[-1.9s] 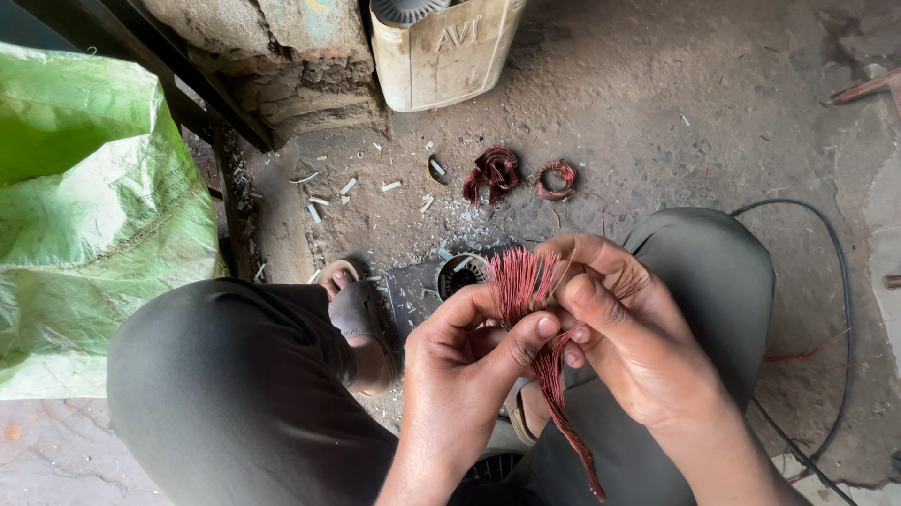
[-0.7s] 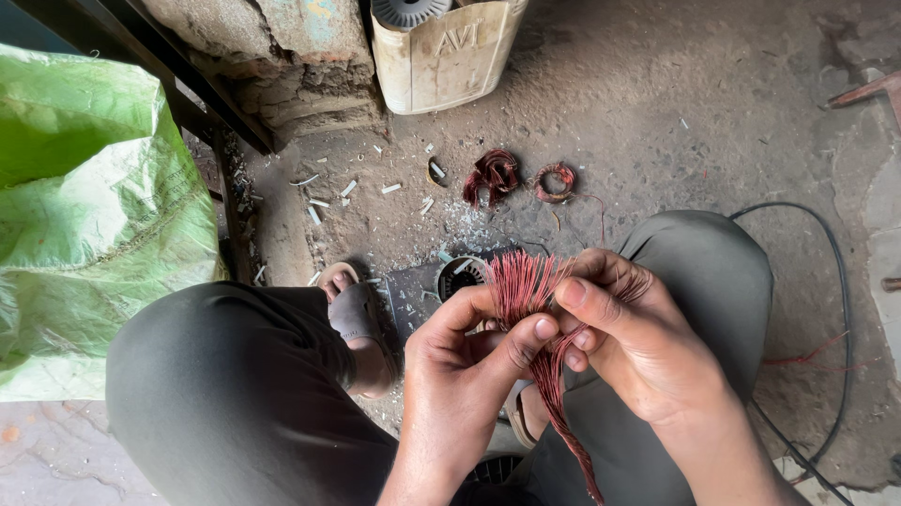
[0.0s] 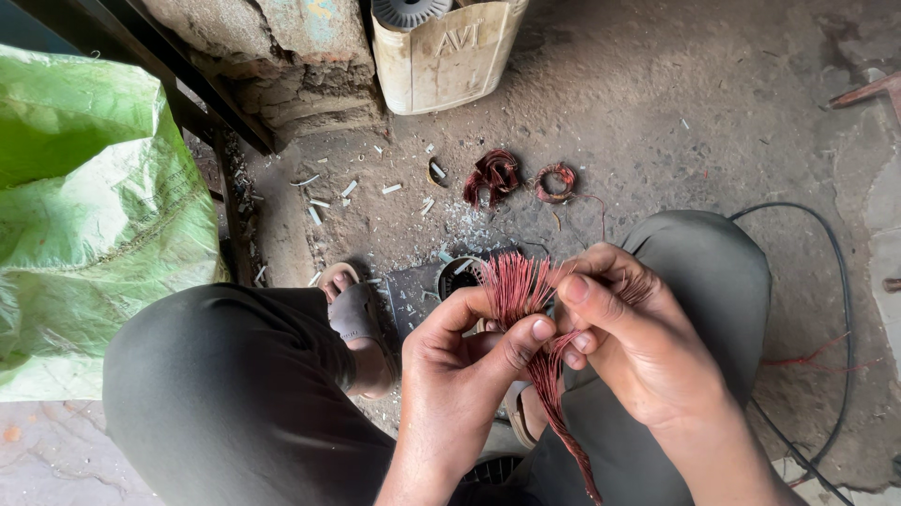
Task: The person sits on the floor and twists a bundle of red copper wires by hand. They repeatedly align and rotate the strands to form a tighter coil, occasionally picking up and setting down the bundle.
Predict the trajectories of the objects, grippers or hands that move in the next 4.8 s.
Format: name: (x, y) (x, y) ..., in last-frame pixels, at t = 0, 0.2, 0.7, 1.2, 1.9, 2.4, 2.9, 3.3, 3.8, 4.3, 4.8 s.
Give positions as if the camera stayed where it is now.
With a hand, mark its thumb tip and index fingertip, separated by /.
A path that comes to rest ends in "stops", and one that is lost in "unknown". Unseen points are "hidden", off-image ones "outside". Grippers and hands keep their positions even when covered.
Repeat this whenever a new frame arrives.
right hand: (578, 282)/(571, 281) (596, 273)/(577, 272) (580, 287)/(577, 291) (588, 283)/(557, 263) (579, 289)/(565, 283) (577, 277)/(565, 277) (569, 304)/(560, 297) (567, 305)/(555, 298) (585, 269)/(572, 271) (587, 277)/(573, 269) (577, 289)/(570, 285)

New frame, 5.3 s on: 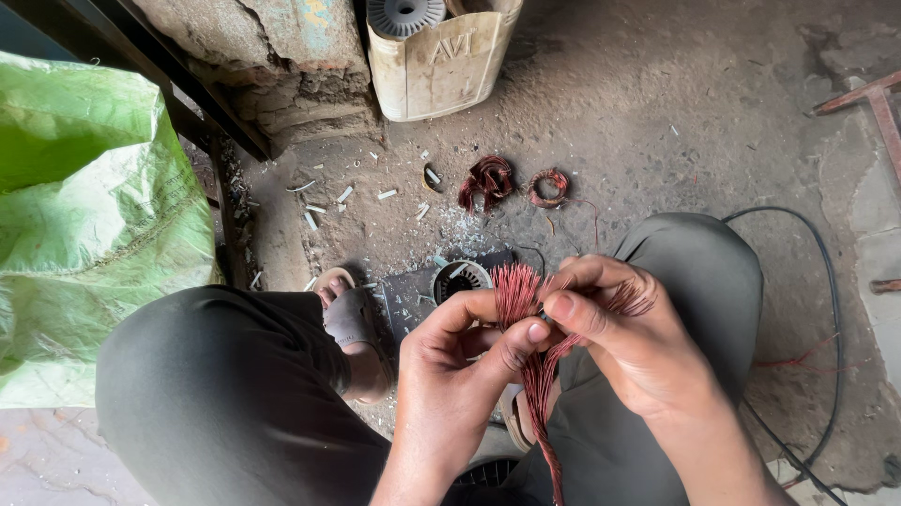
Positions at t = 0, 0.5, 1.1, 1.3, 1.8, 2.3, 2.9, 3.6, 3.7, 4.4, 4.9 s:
bundle of red copper wires: (536, 365) (536, 363) (536, 366) (536, 371) (537, 371) (537, 360) (529, 367) (513, 376) (514, 377) (517, 380) (533, 370)
left hand: (533, 330)/(529, 307) (526, 325)/(524, 305) (530, 329)/(528, 307) (536, 331)/(531, 309) (538, 333)/(530, 311) (525, 325)/(521, 298) (514, 313)/(512, 299) (511, 318)/(507, 295) (516, 318)/(508, 297) (513, 324)/(510, 301) (507, 325)/(506, 298)
right hand: (561, 303)/(556, 298) (587, 276)/(552, 261) (569, 299)/(537, 265) (554, 310)/(535, 285) (555, 310)/(553, 310) (596, 267)/(580, 273) (623, 299)/(542, 274) (527, 357)/(515, 307) (525, 349)/(519, 329) (540, 320)/(533, 296) (562, 300)/(536, 298)

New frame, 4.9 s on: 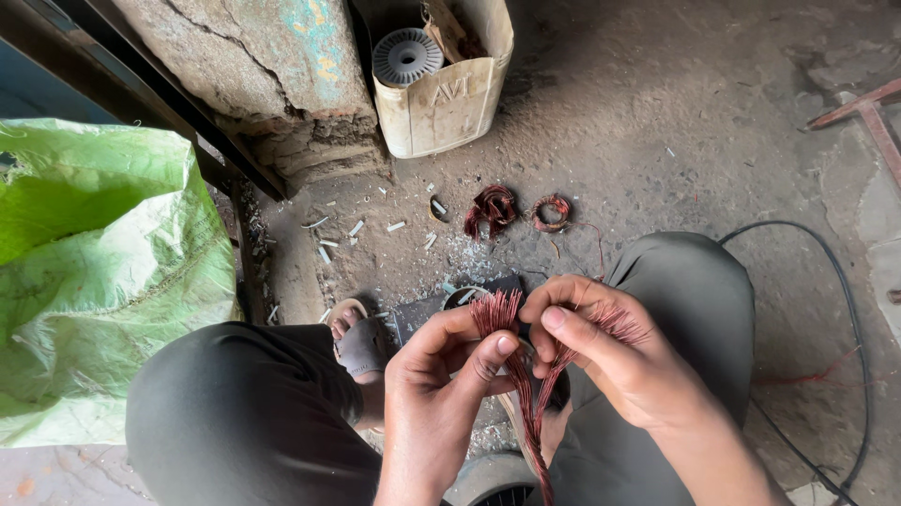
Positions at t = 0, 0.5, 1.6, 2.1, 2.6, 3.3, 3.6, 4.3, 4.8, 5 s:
right hand: (554, 317)/(531, 316) (547, 323)/(542, 313) (541, 321)/(519, 304) (546, 321)/(526, 284) (531, 320)/(523, 300) (540, 315)/(532, 309) (562, 292)/(544, 294) (560, 304)/(548, 302) (547, 317)/(530, 313) (554, 305)/(536, 304)

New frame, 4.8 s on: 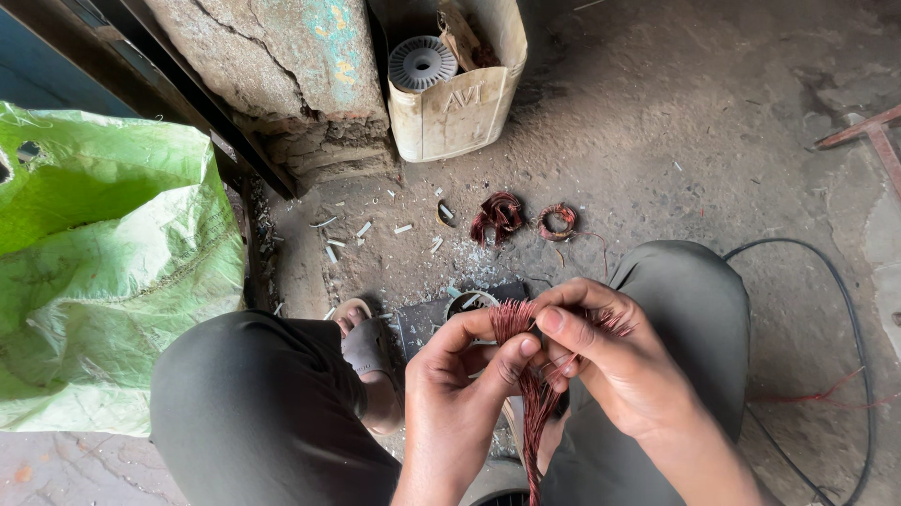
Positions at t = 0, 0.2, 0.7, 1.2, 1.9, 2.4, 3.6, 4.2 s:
right hand: (558, 318)/(541, 314) (566, 307)/(547, 305) (569, 289)/(548, 297) (531, 340)/(523, 328) (545, 337)/(536, 321) (572, 300)/(554, 302) (576, 298)/(561, 304) (575, 292)/(561, 291)

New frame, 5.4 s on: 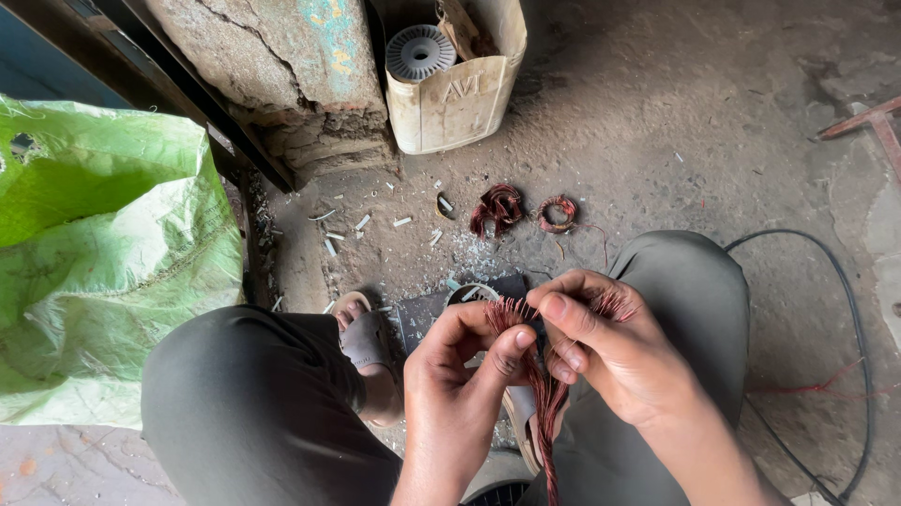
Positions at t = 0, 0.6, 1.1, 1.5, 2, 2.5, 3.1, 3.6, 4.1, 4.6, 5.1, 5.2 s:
right hand: (558, 305)/(544, 305) (553, 306)/(540, 304) (575, 290)/(545, 290) (565, 295)/(555, 302) (552, 305)/(541, 301) (576, 281)/(547, 296) (567, 291)/(552, 297) (546, 322)/(533, 311) (579, 309)/(529, 287) (563, 321)/(535, 297) (565, 312)/(537, 297) (548, 324)/(531, 316)

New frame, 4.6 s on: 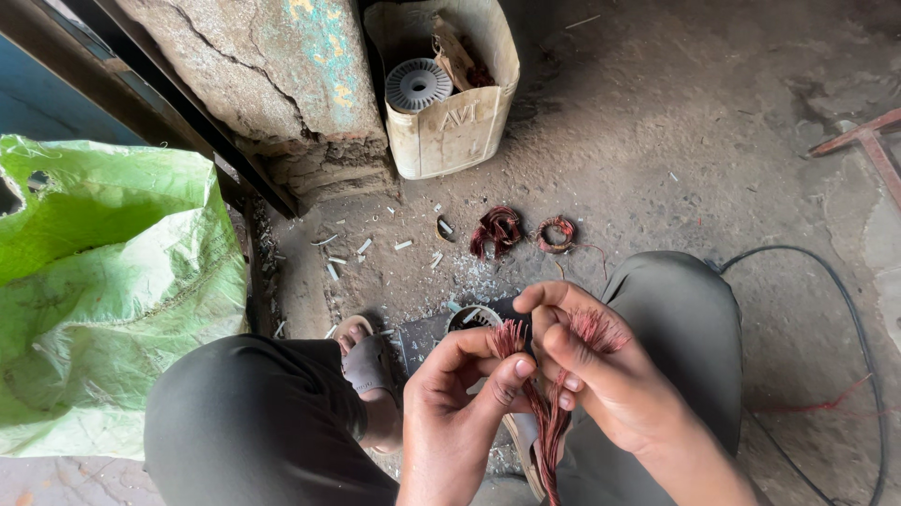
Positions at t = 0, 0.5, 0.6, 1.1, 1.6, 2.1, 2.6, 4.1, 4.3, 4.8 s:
left hand: (522, 364)/(516, 342) (525, 368)/(517, 346) (531, 369)/(523, 346) (511, 357)/(511, 332) (527, 364)/(522, 341) (508, 352)/(508, 332) (519, 361)/(515, 343) (513, 358)/(506, 336) (522, 362)/(515, 340) (514, 356)/(507, 335)
right hand: (558, 339)/(531, 316) (560, 331)/(533, 316) (544, 343)/(528, 335) (560, 310)/(551, 313) (539, 336)/(523, 329) (558, 307)/(545, 318) (546, 325)/(537, 320) (559, 303)/(534, 310) (544, 325)/(528, 319) (557, 301)/(543, 309)

